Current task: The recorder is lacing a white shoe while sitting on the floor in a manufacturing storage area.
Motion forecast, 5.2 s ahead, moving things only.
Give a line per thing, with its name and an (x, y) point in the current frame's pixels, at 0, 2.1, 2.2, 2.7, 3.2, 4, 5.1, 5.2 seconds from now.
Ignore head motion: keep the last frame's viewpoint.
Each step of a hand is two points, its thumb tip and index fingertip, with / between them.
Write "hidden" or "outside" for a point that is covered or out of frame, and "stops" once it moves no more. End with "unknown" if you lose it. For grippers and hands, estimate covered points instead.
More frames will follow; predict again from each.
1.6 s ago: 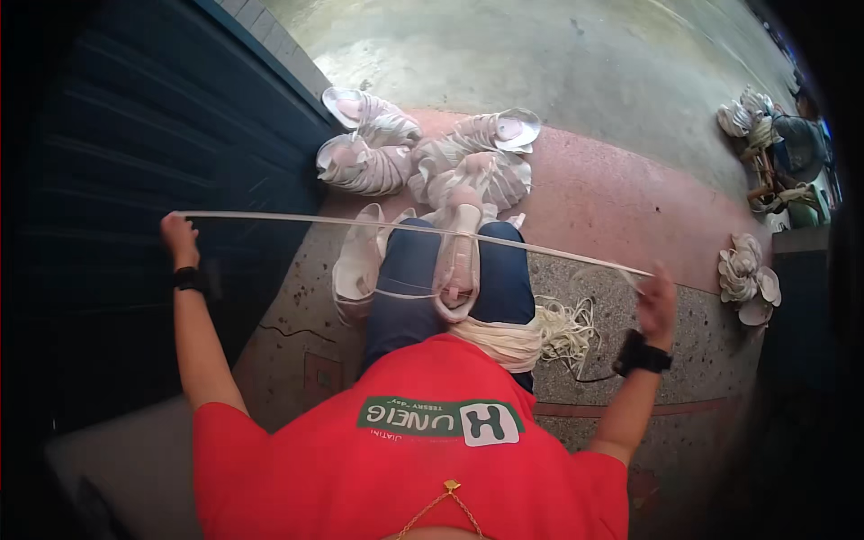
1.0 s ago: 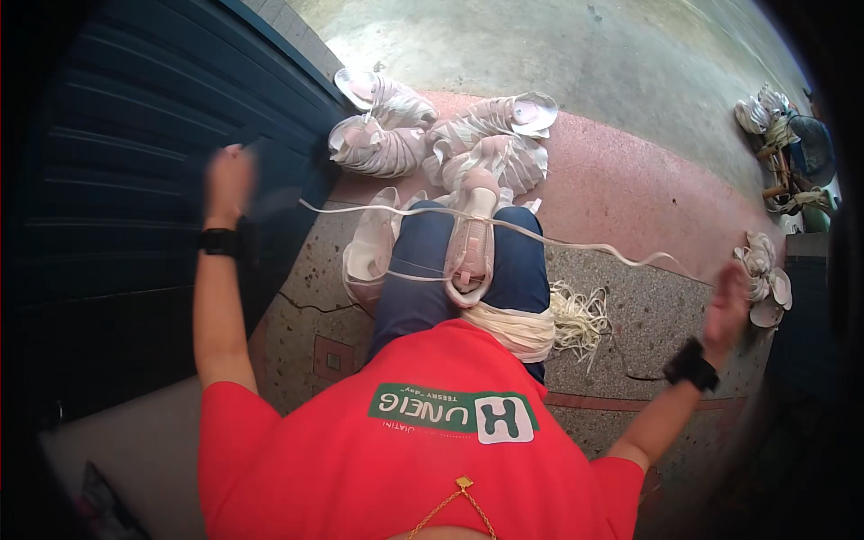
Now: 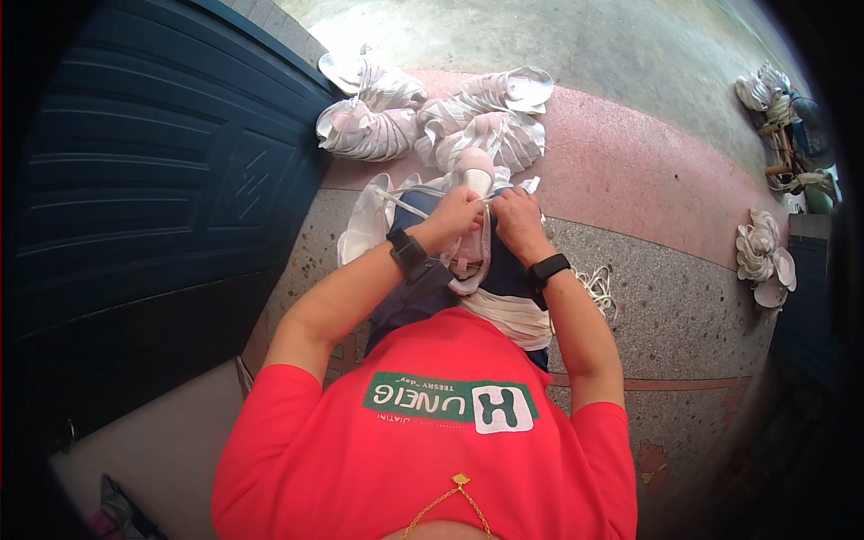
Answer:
left hand: (482, 204)/(484, 206) (468, 209)/(457, 208) (471, 219)/(460, 213) (454, 216)/(458, 210) (461, 213)/(462, 201) (482, 219)/(480, 214) (452, 235)/(445, 235) (451, 222)/(443, 216)
right hand: (495, 212)/(496, 213) (494, 216)/(497, 215) (494, 216)/(497, 216) (491, 219)/(493, 216) (490, 220)/(494, 216) (491, 215)/(493, 215) (462, 252)/(469, 247) (466, 243)/(471, 242)

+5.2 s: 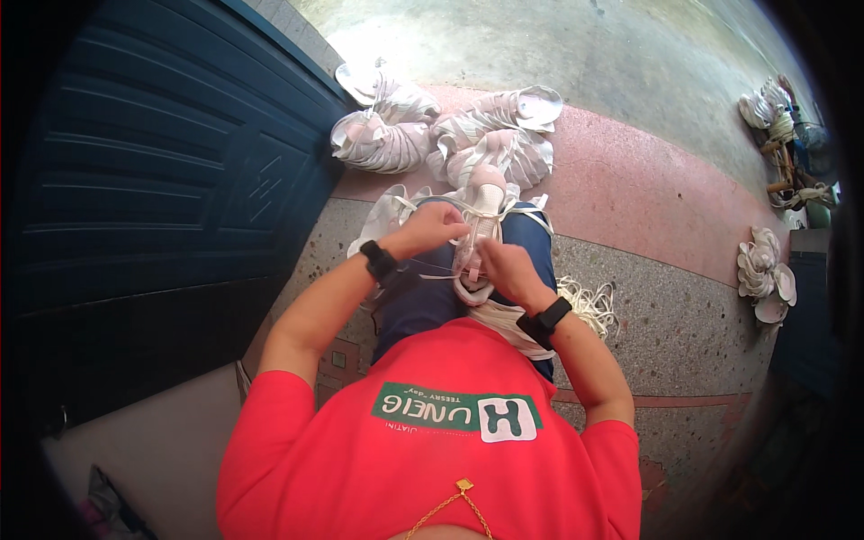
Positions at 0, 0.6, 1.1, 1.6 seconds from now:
left hand: (467, 234)/(458, 228) (469, 230)/(477, 217) (490, 249)/(493, 245) (489, 230)/(487, 238)
right hand: (480, 254)/(484, 253) (476, 226)/(487, 230) (514, 243)/(509, 254) (497, 229)/(486, 222)

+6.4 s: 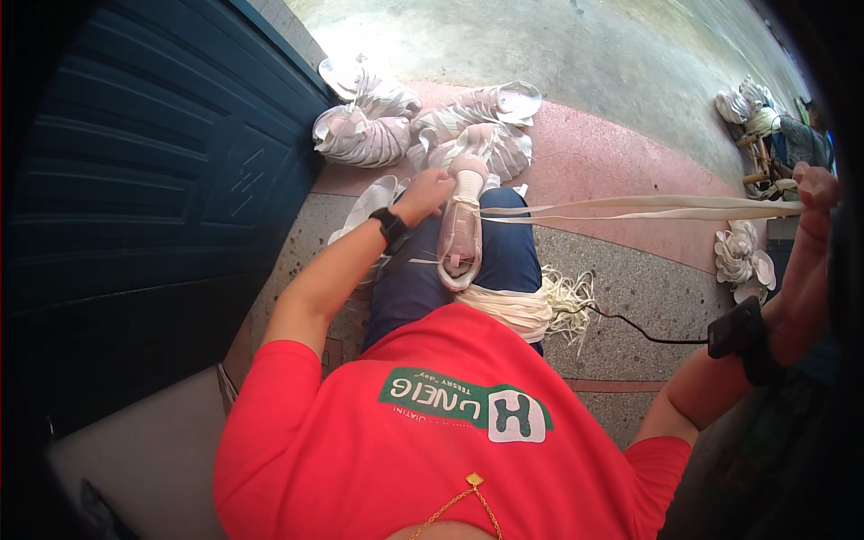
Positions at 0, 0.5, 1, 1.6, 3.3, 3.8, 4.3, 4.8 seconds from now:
white flat shoelace: hidden hidden (477, 193) (466, 207) (484, 185) (510, 199) (533, 211) (464, 205)
left hand: (454, 190)/(446, 182) (469, 187)/(456, 181) (394, 103)/(402, 106) (419, 186)/(419, 200) (498, 192)/(499, 177) (465, 189)/(477, 187) (501, 210)/(495, 211) (216, 54)/(216, 66)

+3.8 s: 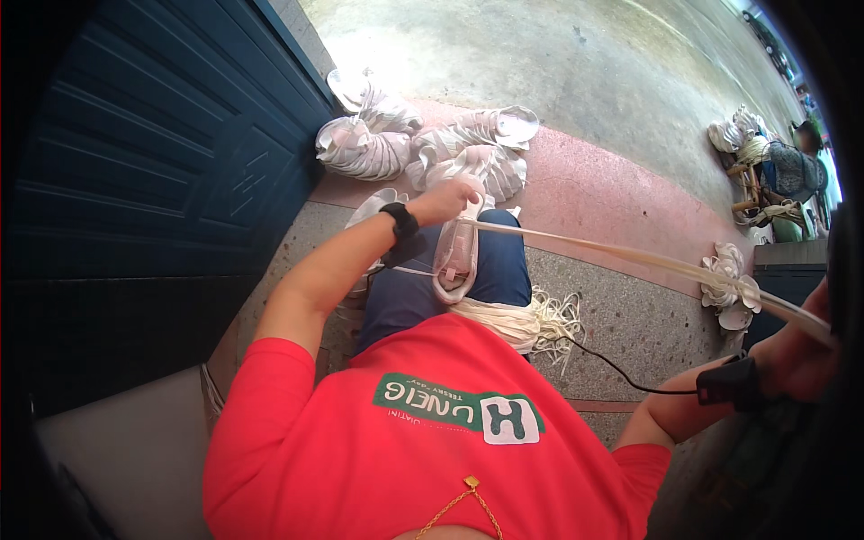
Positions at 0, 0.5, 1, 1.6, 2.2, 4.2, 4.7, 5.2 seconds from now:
white flat shoelace: (508, 217) (528, 230) (470, 218) (464, 219) (463, 219) (480, 214) (496, 226) (464, 220)
left hand: (465, 206)/(477, 205) (499, 227)/(493, 228) (244, 50)/(243, 62) (443, 230)/(444, 239) (443, 228)/(440, 230) (493, 208)/(492, 189) (467, 216)/(473, 209) (448, 216)/(445, 213)

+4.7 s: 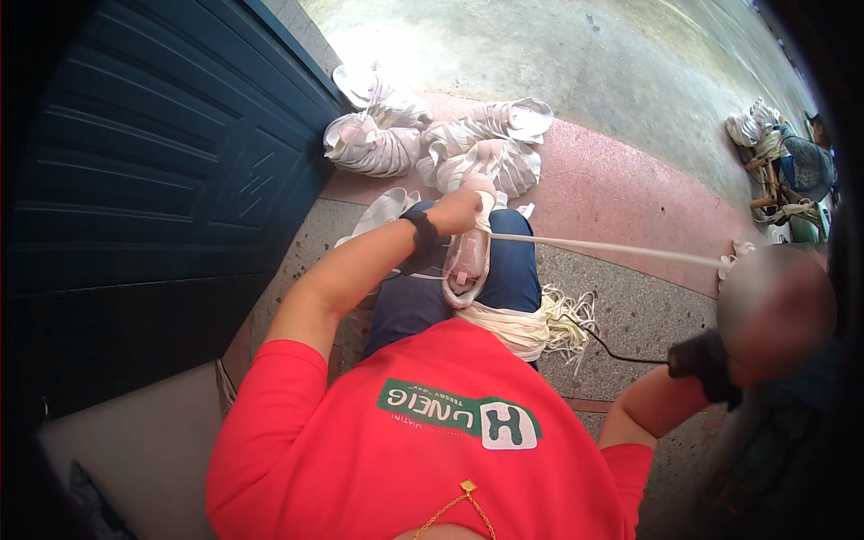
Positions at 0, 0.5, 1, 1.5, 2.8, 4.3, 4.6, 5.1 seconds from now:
white flat shoelace: (497, 236) (469, 222) (465, 221) (503, 242) (469, 232) (485, 229) (493, 229) (489, 220)
left hand: (472, 217)/(479, 210) (452, 218)/(449, 215) (426, 210)/(424, 208) (502, 244)/(511, 235) (447, 241)/(451, 245) (460, 235)/(455, 227) (481, 232)/(477, 227) (485, 223)/(483, 218)
right hand: (823, 267)/(816, 287) (466, 242)/(472, 239) (515, 206)/(515, 220) unknown

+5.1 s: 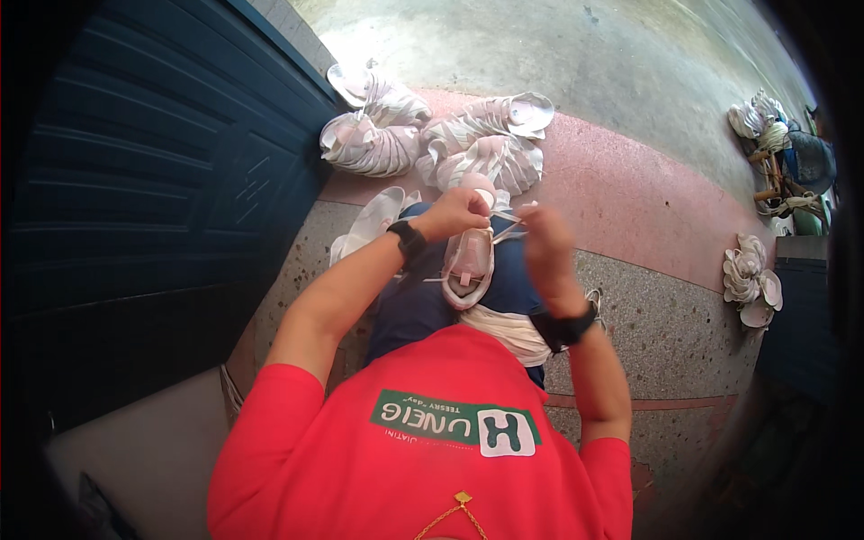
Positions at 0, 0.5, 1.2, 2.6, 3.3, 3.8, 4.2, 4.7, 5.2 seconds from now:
white flat shoelace: (491, 223) (496, 244) (483, 233) (481, 237) (481, 235) (481, 234) (484, 238) (474, 233) (472, 229)
left hand: (487, 225)/(484, 220) (463, 245)/(460, 240) (482, 215)/(481, 215) (467, 251)/(465, 250) (473, 249)/(470, 246) (472, 244)/(476, 231) (477, 256)/(483, 246) (465, 271)/(466, 267) (469, 270)/(467, 268)
right hand: (532, 222)/(522, 217) (822, 290)/(808, 292) (524, 261)/(525, 262) (483, 291)/(477, 286) (491, 259)/(490, 233) (489, 244)/(493, 228) (508, 238)/(506, 241) (489, 254)/(489, 252) (482, 249)/(483, 247)

